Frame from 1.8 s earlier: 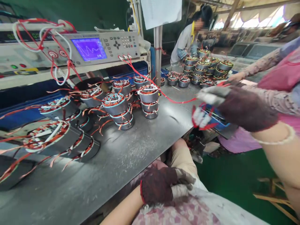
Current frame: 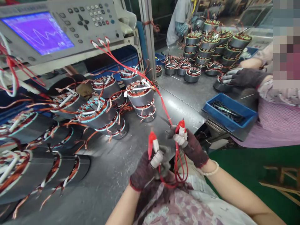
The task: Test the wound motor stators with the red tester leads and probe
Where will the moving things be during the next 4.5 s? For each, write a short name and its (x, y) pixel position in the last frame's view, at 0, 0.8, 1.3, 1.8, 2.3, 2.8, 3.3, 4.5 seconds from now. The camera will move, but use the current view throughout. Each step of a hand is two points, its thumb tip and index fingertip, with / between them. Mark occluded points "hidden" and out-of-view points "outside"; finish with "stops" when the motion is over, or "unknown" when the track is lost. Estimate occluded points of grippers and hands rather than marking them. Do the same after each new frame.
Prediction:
red tester leads with clips: (180, 133) (188, 123) (190, 116) (193, 108) (197, 97) (188, 95) (167, 122) (219, 99)
red and white test probe: (153, 145) (184, 125) (179, 134) (171, 147) (157, 171) (145, 167) (129, 147) (145, 161)
stack of white-rimmed wound stators: (142, 101) (142, 100) (155, 121) (160, 119) stops
left hand: (167, 157)/(169, 154) (157, 115)/(154, 122) (168, 139)/(169, 150) (175, 143)/(177, 147) (181, 183)/(178, 163) (165, 189)/(170, 182) (141, 156)/(154, 150) (158, 173)/(160, 162)
right hand: (170, 145)/(169, 135) (186, 124)/(188, 118) unknown

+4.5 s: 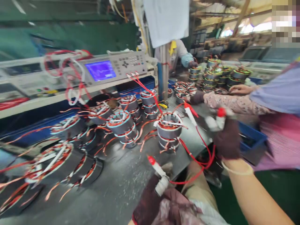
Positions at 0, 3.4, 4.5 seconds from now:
red tester leads with clips: (220, 117) (227, 143) (177, 147)
red and white test probe: (157, 167) (175, 167) (154, 160)
left hand: (167, 178)/(170, 171) (176, 165)/(176, 162) (165, 173)/(164, 168)
right hand: (205, 121)/(211, 113) (217, 143)/(216, 142) (185, 154)/(171, 147)

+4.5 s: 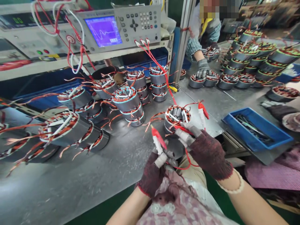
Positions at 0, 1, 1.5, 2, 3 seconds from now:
red tester leads with clips: (184, 131) (185, 134) (200, 113) (195, 116) (174, 140)
red and white test probe: (157, 140) (159, 140) (162, 155) (161, 146) (149, 135)
left hand: (167, 154)/(165, 148) (171, 154)/(170, 149) (175, 172)/(171, 171) (169, 158)/(169, 154) (154, 141)/(157, 139)
right hand: (190, 139)/(176, 130) (192, 141)/(180, 131) (196, 116)/(201, 106) (192, 119)/(196, 118) (182, 150)/(175, 149)

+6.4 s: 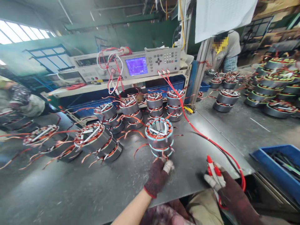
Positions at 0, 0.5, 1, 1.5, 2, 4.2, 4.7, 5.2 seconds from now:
red tester leads with clips: hidden (232, 140) (211, 117) (196, 140) (193, 141) (208, 118) (208, 121) (210, 138)
red and white test probe: hidden (193, 164) (162, 173) (152, 121) (149, 119) (182, 179) (182, 177) (179, 172)
stack of blue-rimmed wound stators: (160, 138) (182, 133) stops
left hand: (172, 161)/(171, 167) (213, 185)/(210, 169) (176, 205)/(178, 194) (156, 130)/(164, 130) (151, 121)/(160, 121) (190, 204)/(192, 195) (189, 198)/(190, 190) (186, 190)/(187, 183)

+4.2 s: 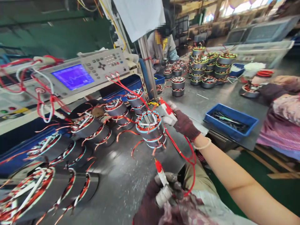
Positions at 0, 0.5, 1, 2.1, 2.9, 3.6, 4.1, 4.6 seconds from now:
red tester leads with clips: (166, 109) (168, 110) (176, 123) (173, 143) (169, 146) (169, 126) (173, 127) (177, 129)
red and white test probe: (161, 173) (163, 170) (159, 167) (130, 146) (127, 146) (156, 171) (152, 166) (145, 160)
left hand: (172, 191)/(173, 181) (172, 185)/(173, 176) (168, 180)/(169, 172) (138, 152)/(141, 148) (134, 153)/(141, 144) (167, 183)/(167, 177) (160, 172)/(161, 167) (154, 162)/(156, 160)
right hand: (165, 116)/(167, 102) (166, 119)/(168, 108) (183, 128)/(178, 119) (175, 149)/(172, 136) (179, 147)/(165, 143) (171, 130)/(172, 117) unknown

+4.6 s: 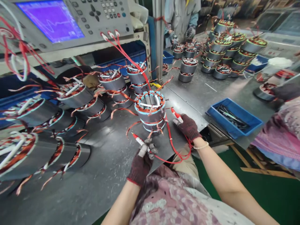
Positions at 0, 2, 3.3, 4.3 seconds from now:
red tester leads with clips: (177, 116) (178, 160) (162, 167) (172, 162)
red and white test probe: (139, 141) (185, 159) (165, 169) (177, 162)
right hand: (176, 120)/(179, 116) (169, 170)/(165, 155) (158, 173)/(154, 158) (163, 171)/(161, 155)

